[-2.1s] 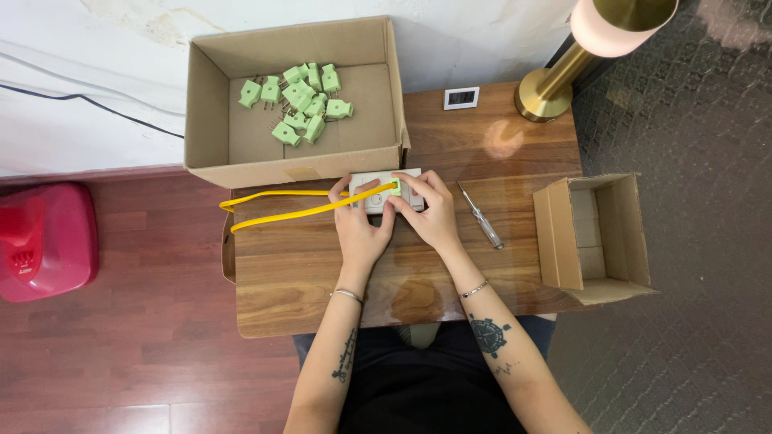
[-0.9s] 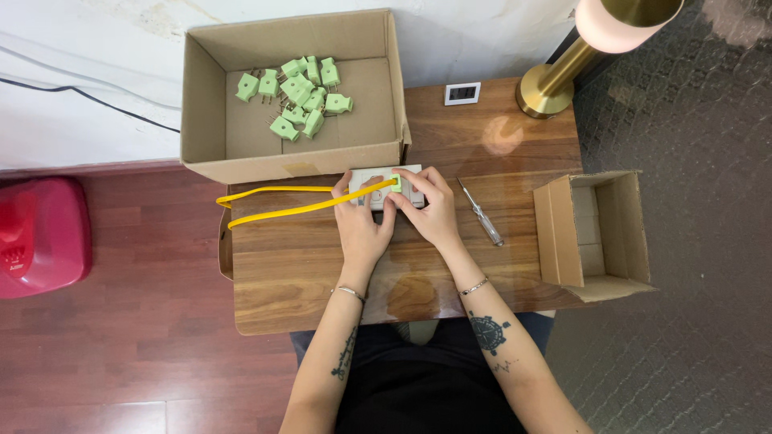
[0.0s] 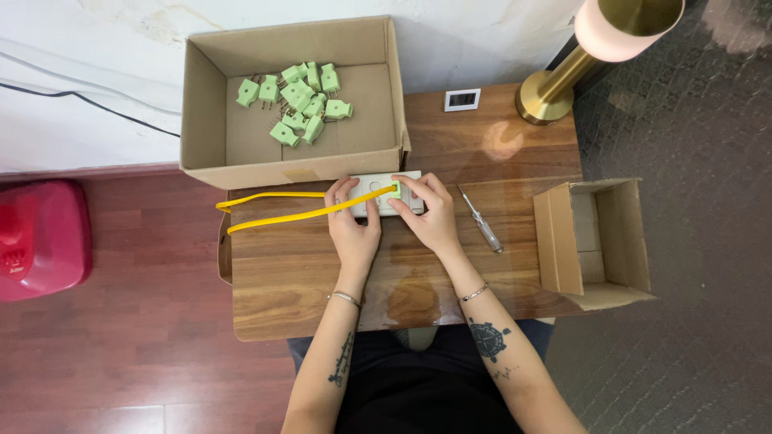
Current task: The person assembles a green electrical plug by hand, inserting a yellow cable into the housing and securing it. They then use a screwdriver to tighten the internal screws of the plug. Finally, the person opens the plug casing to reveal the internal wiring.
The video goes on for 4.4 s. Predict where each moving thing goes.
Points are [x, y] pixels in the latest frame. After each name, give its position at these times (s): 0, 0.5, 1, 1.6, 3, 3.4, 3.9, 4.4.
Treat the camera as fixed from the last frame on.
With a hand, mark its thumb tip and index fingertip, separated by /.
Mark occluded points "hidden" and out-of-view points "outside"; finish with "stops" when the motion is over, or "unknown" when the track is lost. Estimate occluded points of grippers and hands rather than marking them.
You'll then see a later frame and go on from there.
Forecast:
left hand: [367, 199]/[353, 178] [369, 199]/[355, 177] [368, 199]/[354, 177] [373, 199]/[356, 178] [380, 197]/[362, 180] [379, 195]/[366, 179] [377, 194]/[369, 179] [386, 200]/[373, 176]

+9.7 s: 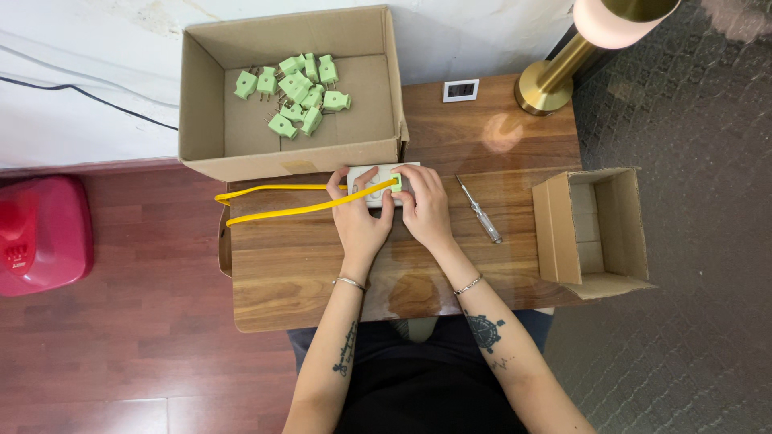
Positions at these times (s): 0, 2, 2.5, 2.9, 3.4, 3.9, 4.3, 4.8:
green electrical plug: [396, 182] [421, 243] [422, 240] [424, 242] [430, 236] stops
yellow cable: [293, 211] [292, 239] [292, 237] [294, 240] [292, 237] stops
right hand: [389, 187]/[390, 169] [420, 251]/[415, 232] [420, 250]/[415, 231] [424, 250]/[417, 231] [427, 243]/[424, 216] [447, 245]/[447, 222] [473, 224]/[491, 220] [479, 214]/[494, 213]

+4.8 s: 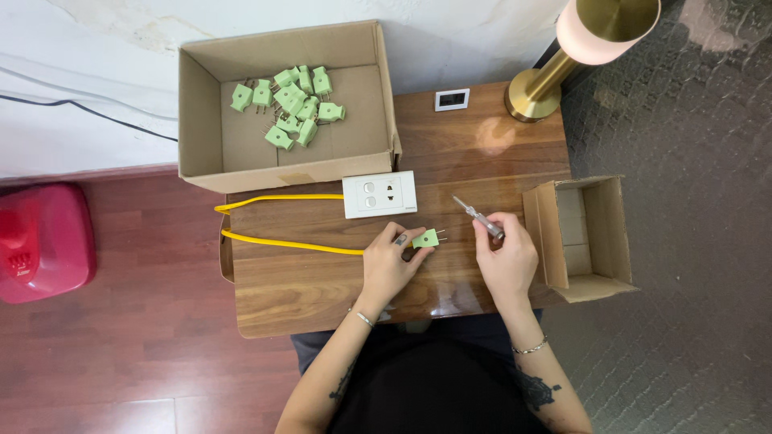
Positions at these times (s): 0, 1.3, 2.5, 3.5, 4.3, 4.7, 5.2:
clear-handled screwdriver: [479, 218] [439, 227] [437, 230] [431, 244] stops
right hand: [470, 223]/[485, 222] [421, 228]/[428, 223] [433, 230]/[421, 225] [412, 253]/[420, 240] [419, 246]/[420, 238] [431, 235]/[413, 224] [422, 241]/[417, 236]

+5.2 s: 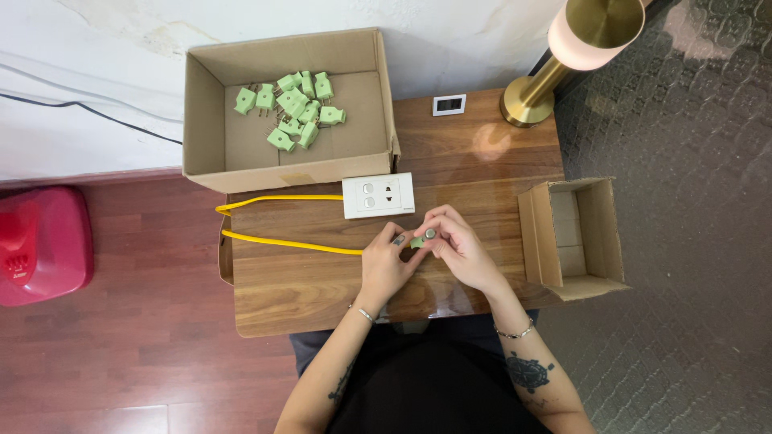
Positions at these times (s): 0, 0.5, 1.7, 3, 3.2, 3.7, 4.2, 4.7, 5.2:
right hand: [421, 238]/[416, 234] [414, 243]/[418, 224] [427, 231]/[417, 229] [414, 245]/[419, 234] [426, 233]/[415, 225] [414, 245]/[417, 232] [414, 245]/[416, 215] [423, 237]/[415, 227] [414, 247]/[427, 230]

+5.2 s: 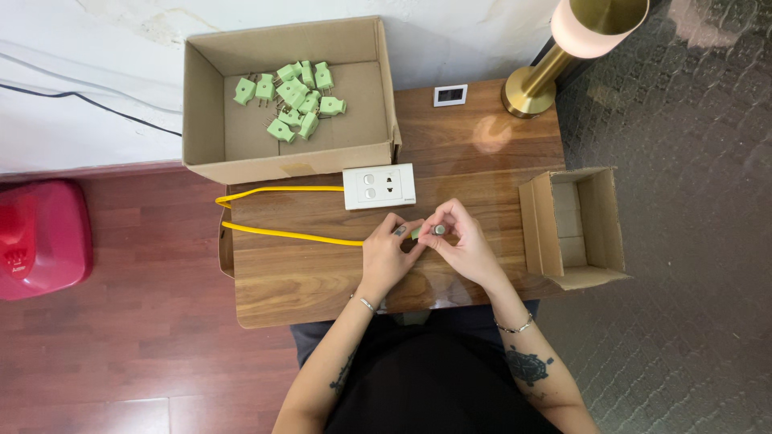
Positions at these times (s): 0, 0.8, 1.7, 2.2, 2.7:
clear-handled screwdriver: [435, 230] [439, 220] [479, 191] stops
right hand: [415, 236]/[429, 220] [434, 220]/[426, 210] [476, 211]/[475, 204] [666, 400]/[653, 404] unknown

